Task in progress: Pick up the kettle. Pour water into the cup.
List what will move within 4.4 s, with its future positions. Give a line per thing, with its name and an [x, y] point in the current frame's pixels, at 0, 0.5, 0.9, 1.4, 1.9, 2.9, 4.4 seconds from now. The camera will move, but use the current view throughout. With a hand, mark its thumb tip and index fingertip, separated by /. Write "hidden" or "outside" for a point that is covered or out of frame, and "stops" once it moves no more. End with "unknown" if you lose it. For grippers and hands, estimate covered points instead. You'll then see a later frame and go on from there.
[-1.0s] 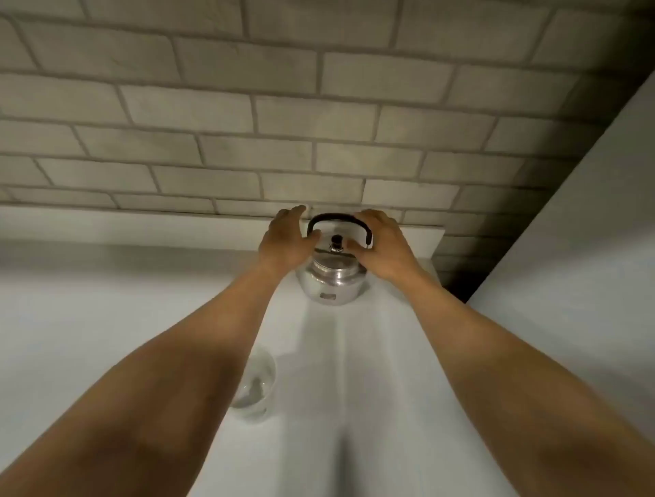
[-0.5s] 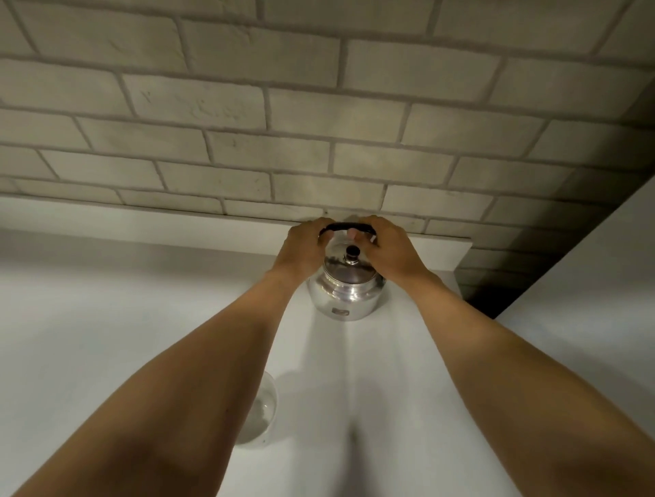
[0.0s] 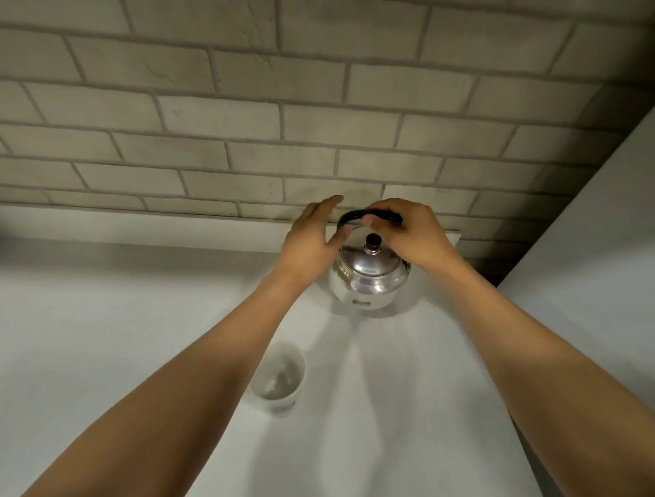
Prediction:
silver kettle with black handle: [369, 270] [403, 336] [413, 388] [398, 389] [396, 387] [411, 384] [412, 363]
left hand: [347, 228]/[342, 204] [389, 346]/[382, 281] [414, 409]/[402, 342] [399, 399]/[370, 341] [391, 396]/[360, 341] [404, 392]/[365, 336] [399, 371]/[362, 325]
right hand: [367, 217]/[365, 210] [403, 245]/[402, 237] [403, 306]/[401, 296] [354, 312]/[358, 297] [310, 326]/[316, 308] [303, 326]/[309, 302] [290, 319]/[298, 292]

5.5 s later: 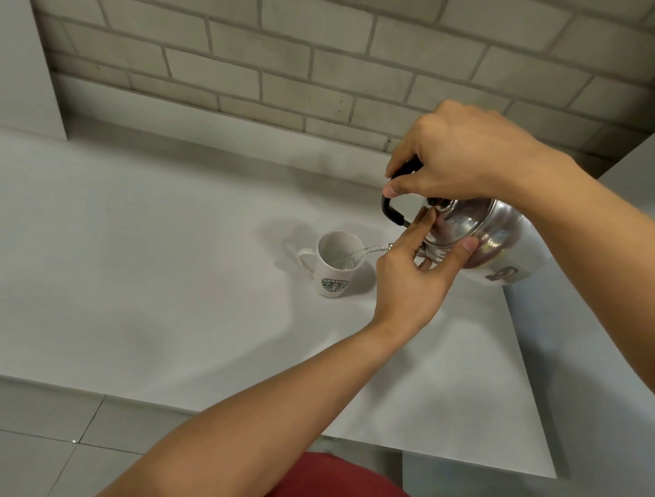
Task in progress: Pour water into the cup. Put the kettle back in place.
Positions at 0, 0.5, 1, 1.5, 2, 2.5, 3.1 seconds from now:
silver kettle with black handle: [478, 232] [470, 241] [450, 271] [456, 228] [417, 191] [403, 189] [401, 192]
left hand: [464, 238]/[429, 208] [463, 249]/[435, 215] [454, 284]/[438, 241] [436, 180]/[444, 169] [399, 146]/[404, 144] [390, 154]/[392, 146] [388, 158]/[379, 139]
right hand: [379, 184]/[383, 169] [396, 187]/[399, 176] [447, 208]/[449, 194] [469, 170]/[471, 159] [464, 158]/[452, 151] [441, 161]/[437, 155] [437, 171]/[441, 159]

